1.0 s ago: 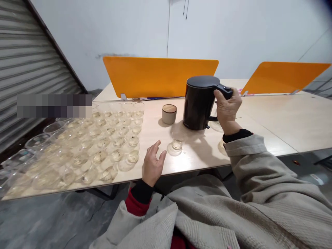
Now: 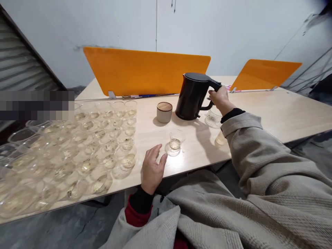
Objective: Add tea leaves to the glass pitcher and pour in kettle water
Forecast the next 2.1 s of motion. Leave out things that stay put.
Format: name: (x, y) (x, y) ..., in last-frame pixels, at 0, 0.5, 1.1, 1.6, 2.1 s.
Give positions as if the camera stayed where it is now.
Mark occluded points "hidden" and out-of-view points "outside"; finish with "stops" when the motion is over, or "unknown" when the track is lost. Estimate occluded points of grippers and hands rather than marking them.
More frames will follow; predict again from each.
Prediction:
clear plastic cup of tea: (176, 140) (176, 140) (176, 140) (176, 140) (173, 147)

